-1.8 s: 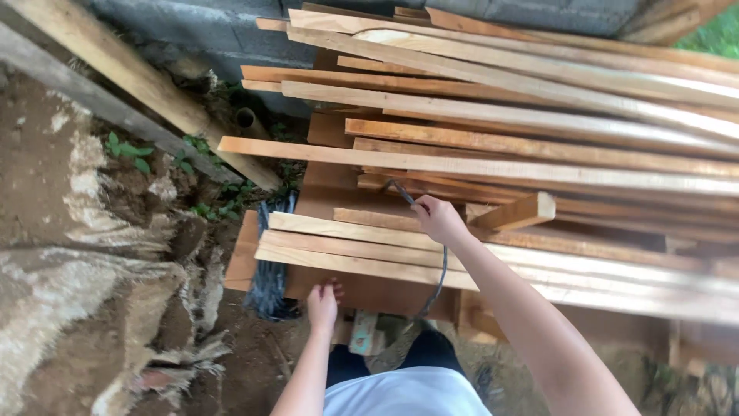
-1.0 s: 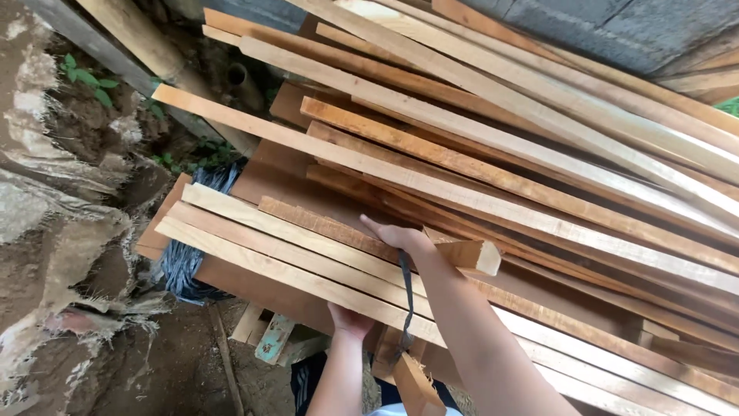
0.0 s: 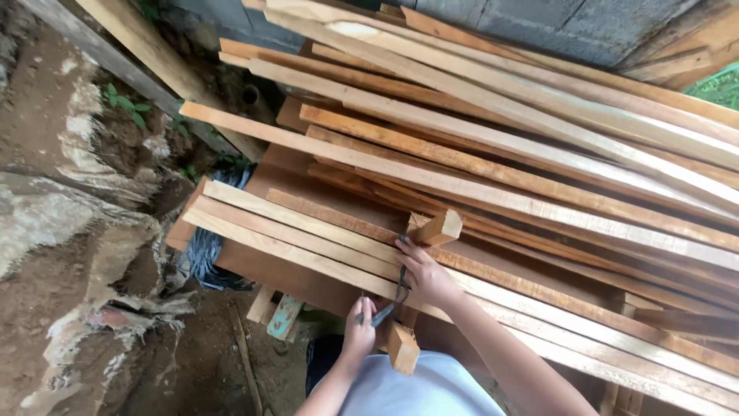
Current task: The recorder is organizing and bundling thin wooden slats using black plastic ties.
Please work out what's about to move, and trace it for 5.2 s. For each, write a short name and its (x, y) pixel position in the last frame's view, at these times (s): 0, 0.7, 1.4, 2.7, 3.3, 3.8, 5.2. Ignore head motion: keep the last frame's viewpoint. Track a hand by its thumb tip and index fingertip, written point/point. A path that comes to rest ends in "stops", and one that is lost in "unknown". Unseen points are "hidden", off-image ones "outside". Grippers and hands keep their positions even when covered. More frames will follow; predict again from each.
black plastic tie: (400, 294) (376, 267) (398, 261) (380, 224) (382, 246) (380, 265) (386, 252)
left hand: (366, 302)/(373, 315) (366, 277)/(374, 294) (379, 265)/(378, 289) (379, 216)/(379, 220) (390, 211)/(393, 243) (394, 205)/(387, 229) (397, 218)/(392, 223)
right hand: (410, 274)/(397, 255) (382, 260)/(384, 253) (395, 255)/(391, 247) (388, 227)/(386, 229) (384, 235)/(382, 231) (383, 241)/(391, 247) (397, 216)/(395, 229)

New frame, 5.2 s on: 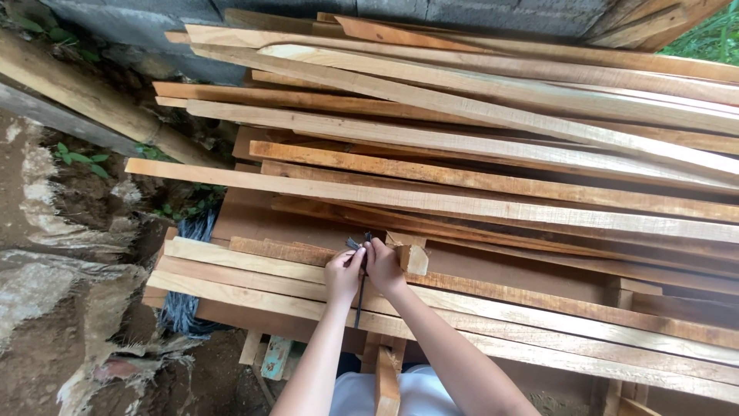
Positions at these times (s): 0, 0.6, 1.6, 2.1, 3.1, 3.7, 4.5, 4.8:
black plastic tie: (361, 283) (360, 266) (358, 287) (360, 290) (361, 289) (355, 279) (324, 275) (340, 234)
left hand: (366, 249)/(363, 253) (369, 265)/(367, 258) (364, 262)/(362, 257) (366, 262)/(364, 259) (363, 266)/(361, 259) (362, 277)/(362, 267) (315, 314)/(311, 305) (303, 328)/(302, 320)
right hand: (368, 242)/(369, 255) (368, 238)/(366, 250) (368, 265)/(365, 263) (368, 274)/(370, 265) (372, 266)/(366, 265) (368, 271)/(360, 261) (358, 261)/(357, 257) (355, 247)/(356, 243)

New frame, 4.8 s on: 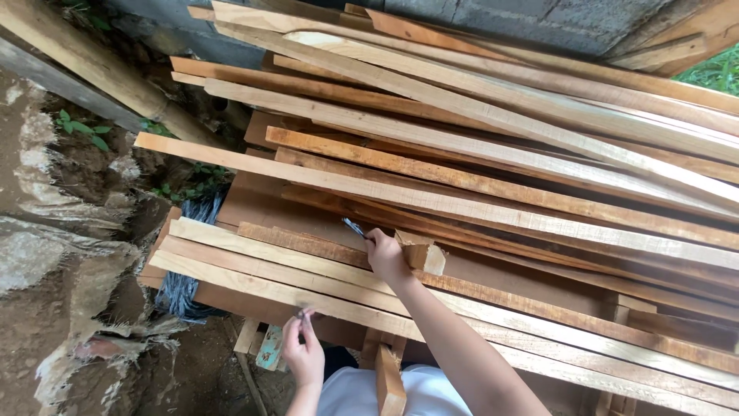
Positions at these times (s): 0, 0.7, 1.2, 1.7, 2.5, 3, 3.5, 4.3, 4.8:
black plastic tie: (354, 229) (345, 282) (348, 282) (350, 271) (350, 254) (345, 277) (347, 275) (359, 242) (356, 250)
left hand: (311, 320)/(311, 311) (353, 238)/(352, 239) (357, 234)/(356, 231) (351, 255)/(344, 250) (359, 252)/(356, 254) (356, 251)/(351, 250) (353, 248)/(348, 247) (355, 273)/(357, 270) (358, 256)/(358, 260)
right hand: (367, 243)/(369, 240) (351, 255)/(352, 259) (354, 251)/(357, 261) (359, 243)/(357, 253) (356, 240)/(355, 248) (357, 253)/(352, 247) (356, 260)/(352, 251) (359, 241)/(364, 241) (360, 237)/(360, 247)

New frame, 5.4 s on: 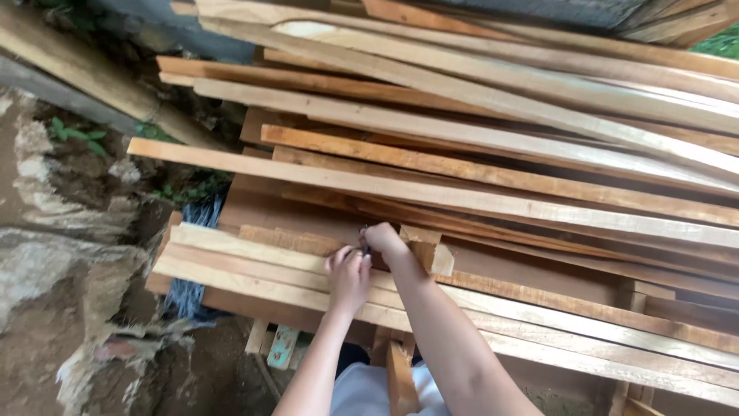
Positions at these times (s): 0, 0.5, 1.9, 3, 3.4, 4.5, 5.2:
black plastic tie: (366, 250) (372, 258) (367, 246) (366, 250) (366, 242) (357, 278) (358, 278)
left hand: (369, 255)/(369, 268) (370, 270)/(368, 269) (367, 260)/(367, 267) (367, 262)/(369, 265) (365, 262)/(368, 265) (360, 225)/(357, 231) (355, 251)/(355, 249)
right hand: (367, 234)/(362, 239) (361, 245)/(363, 246) (365, 228)/(359, 239) (363, 229)/(358, 238) (367, 244)/(371, 254) (362, 239)/(363, 250) (366, 237)/(365, 250)

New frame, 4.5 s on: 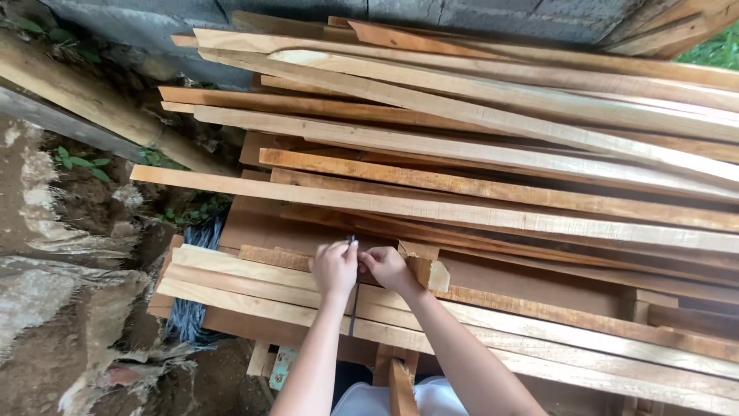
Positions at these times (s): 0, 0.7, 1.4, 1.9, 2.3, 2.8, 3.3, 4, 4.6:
left hand: (357, 243)/(354, 249) (353, 269)/(353, 267) (357, 264)/(356, 264) (355, 266)/(356, 264) (358, 264)/(359, 264) stops
right hand: (359, 257)/(360, 268) (364, 254)/(362, 268) (363, 266)/(362, 259) (364, 262)/(365, 264) (371, 268)/(369, 266) (367, 264)/(365, 262) (371, 269)/(370, 269) (356, 278)/(369, 272) (364, 272)/(377, 261)

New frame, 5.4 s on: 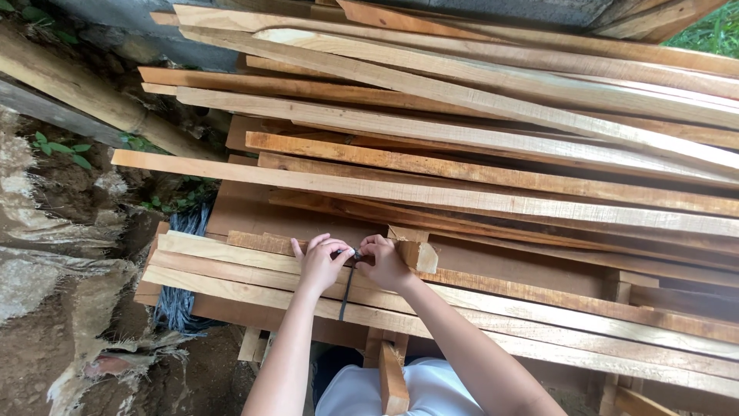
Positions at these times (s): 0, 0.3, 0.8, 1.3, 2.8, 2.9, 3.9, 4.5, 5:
black plastic tie: (348, 284) (347, 284) (347, 285) (347, 284) (346, 281) (346, 279) (344, 290) (345, 293) (350, 255)
left hand: (350, 252)/(351, 251) (349, 251)/(351, 250) (349, 252)/(351, 251) (348, 252)/(350, 251) (337, 245)/(338, 244) (338, 246)/(337, 244) (341, 250)/(347, 254) (345, 256)/(343, 261) (347, 257)/(344, 260)
right hand: (358, 269)/(360, 260) (361, 264)/(360, 258) (364, 262)/(359, 257) (361, 260)/(360, 257) (354, 261)/(360, 254) (356, 260)/(357, 253) (363, 259)/(361, 253) (354, 256)/(352, 254) (356, 253)/(356, 253)

